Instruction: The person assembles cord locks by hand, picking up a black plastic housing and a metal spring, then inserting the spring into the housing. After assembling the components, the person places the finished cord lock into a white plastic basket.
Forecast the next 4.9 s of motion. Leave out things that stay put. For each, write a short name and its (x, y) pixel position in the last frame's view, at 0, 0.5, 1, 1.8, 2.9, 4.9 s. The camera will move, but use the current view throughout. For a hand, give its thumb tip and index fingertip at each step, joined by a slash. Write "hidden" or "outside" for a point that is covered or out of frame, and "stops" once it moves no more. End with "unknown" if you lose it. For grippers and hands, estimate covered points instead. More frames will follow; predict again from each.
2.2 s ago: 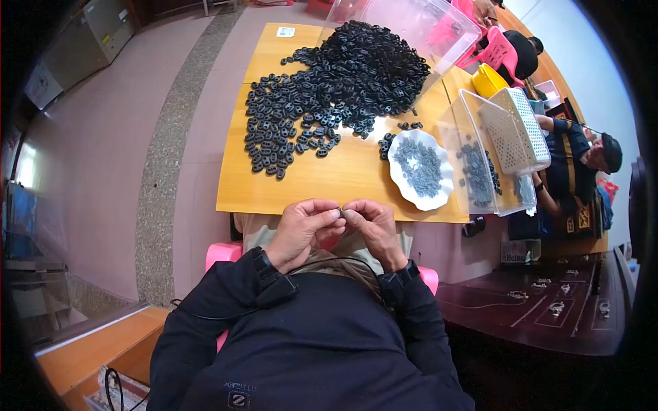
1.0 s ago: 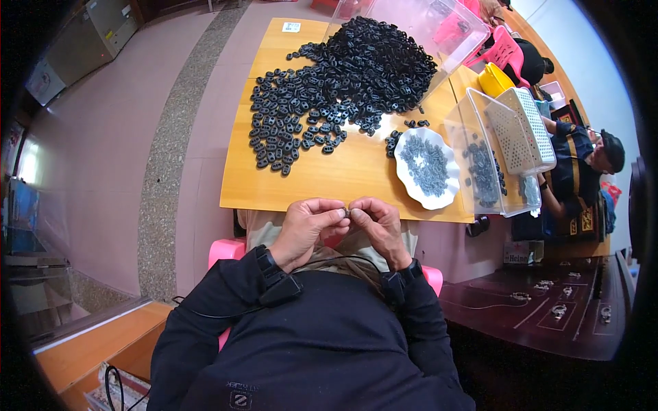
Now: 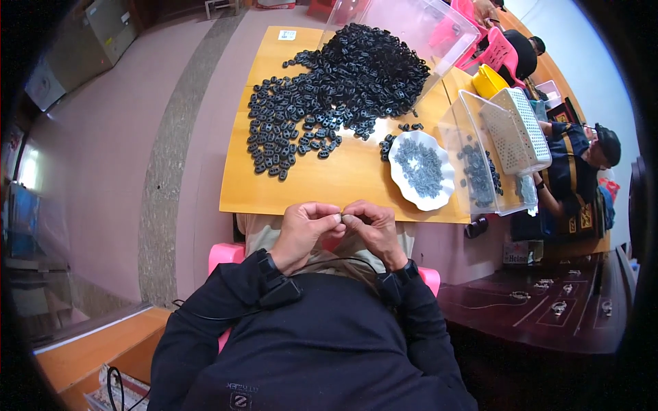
small metal spring: (341, 218) (343, 214) (343, 212) (341, 208) (325, 196) (332, 200)
black plastic cord lock housing: hidden hidden hidden hidden (343, 179) (342, 204)
left hand: (337, 216)/(339, 212) (335, 212)/(337, 207) (335, 211)/(337, 207) (335, 209)/(337, 205) (318, 199)/(320, 193) (324, 202)/(325, 197)
right hand: (347, 218)/(344, 216) (349, 215)/(346, 212) (351, 215)/(347, 209) (354, 206)/(350, 204) (347, 180)/(343, 171) (343, 211)/(339, 196)

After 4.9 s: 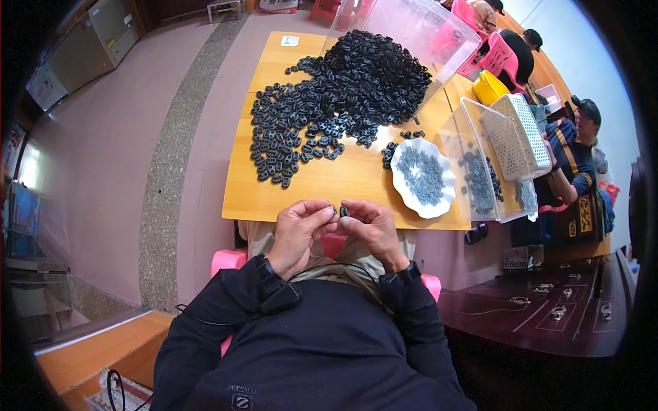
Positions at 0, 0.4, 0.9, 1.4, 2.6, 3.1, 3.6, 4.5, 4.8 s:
black plastic cord lock housing: (344, 212) (349, 209) (348, 211) (346, 213) (346, 218) (344, 215) (340, 215) (345, 225) (347, 223)
left hand: (326, 210)/(328, 205) (329, 212)/(332, 208) (331, 214)/(335, 210) (333, 215)/(335, 211) (336, 220)/(338, 216) (338, 218)/(340, 215) (333, 215)/(337, 214) (332, 218)/(337, 220) (333, 218)/(339, 221)
right hand: (346, 219)/(341, 204) (350, 217)/(347, 202) (349, 220)/(346, 203) (349, 221)/(345, 204) (348, 226)/(344, 210) (346, 227)/(343, 210) (343, 223)/(336, 206) (342, 230)/(342, 219) (343, 229)/(343, 217)

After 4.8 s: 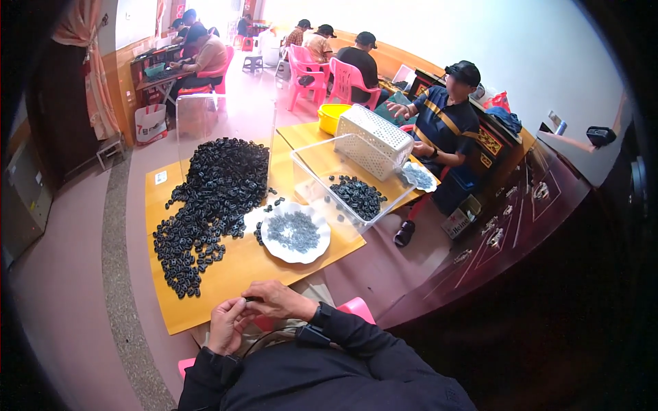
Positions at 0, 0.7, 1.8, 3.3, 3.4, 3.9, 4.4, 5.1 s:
black plastic cord lock housing: (253, 299) (260, 280) (265, 272) (373, 181) (379, 179) hidden hidden hidden
left hand: (241, 301)/(247, 300) (240, 294)/(245, 294) (239, 276)/(243, 273) (243, 275)/(247, 273) (242, 275)/(247, 273) (243, 273)/(248, 272) stops
right hand: (251, 305)/(248, 296) (257, 285)/(253, 272) (264, 276)/(263, 265) (370, 184)/(374, 171) (373, 182)/(377, 169) (361, 195)/(363, 190) (286, 235)/(286, 230) (248, 239)/(247, 235)

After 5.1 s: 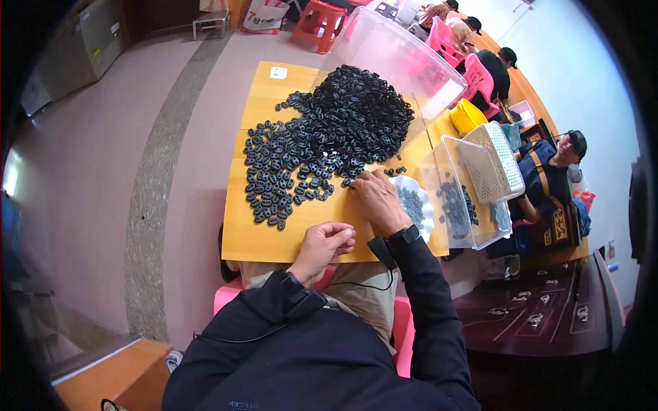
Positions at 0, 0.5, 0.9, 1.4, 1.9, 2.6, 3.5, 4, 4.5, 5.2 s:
right hand: (359, 192)/(358, 187) (355, 196)/(359, 195) (350, 223)/(349, 215) (401, 220)/(402, 216) (399, 218)/(402, 218) (396, 215)/(397, 215) (405, 214)/(405, 210) (397, 209)/(399, 205) (396, 206)/(397, 205) (407, 208)/(406, 206)

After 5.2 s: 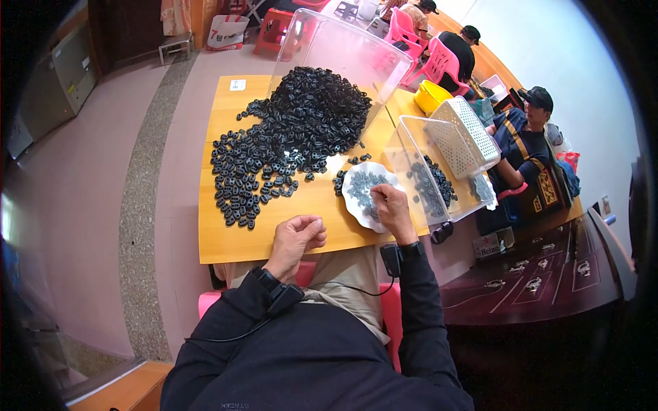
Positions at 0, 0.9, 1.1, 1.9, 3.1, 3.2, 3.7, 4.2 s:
small metal spring: (371, 191) (333, 231) (333, 230) (331, 231) (326, 228) (325, 228) (327, 225) (326, 230)
left hand: (319, 222)/(321, 222) (328, 229)/(336, 234) (327, 228)/(333, 234) (325, 228)/(332, 234) (323, 228)/(326, 237) (322, 227)/(327, 235) (318, 225)/(326, 229) (319, 229)/(322, 226)
right hand: (375, 192)/(374, 190) (335, 234)/(333, 231) (336, 231)/(335, 227) (333, 231)/(332, 232) (338, 229)/(336, 221) (329, 232)/(328, 225) (330, 227)/(329, 225) (336, 228)/(333, 228)

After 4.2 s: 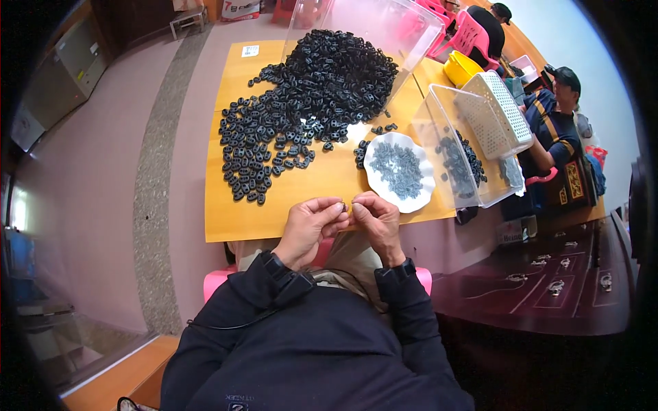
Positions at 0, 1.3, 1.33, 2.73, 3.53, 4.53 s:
small metal spring: (344, 208) (347, 209) (346, 209) (343, 205) (322, 196) (297, 185)
left hand: (337, 206)/(341, 202) (339, 208)/(342, 205) (339, 208)/(342, 205) (336, 205)/(338, 202) (317, 197)/(318, 193) (293, 186)/(292, 183)
right hand: (356, 205)/(353, 205) (352, 209)/(351, 209) (352, 209)/(351, 209) (351, 206)/(346, 205) (337, 194)/(334, 187) (297, 172)/(297, 161)

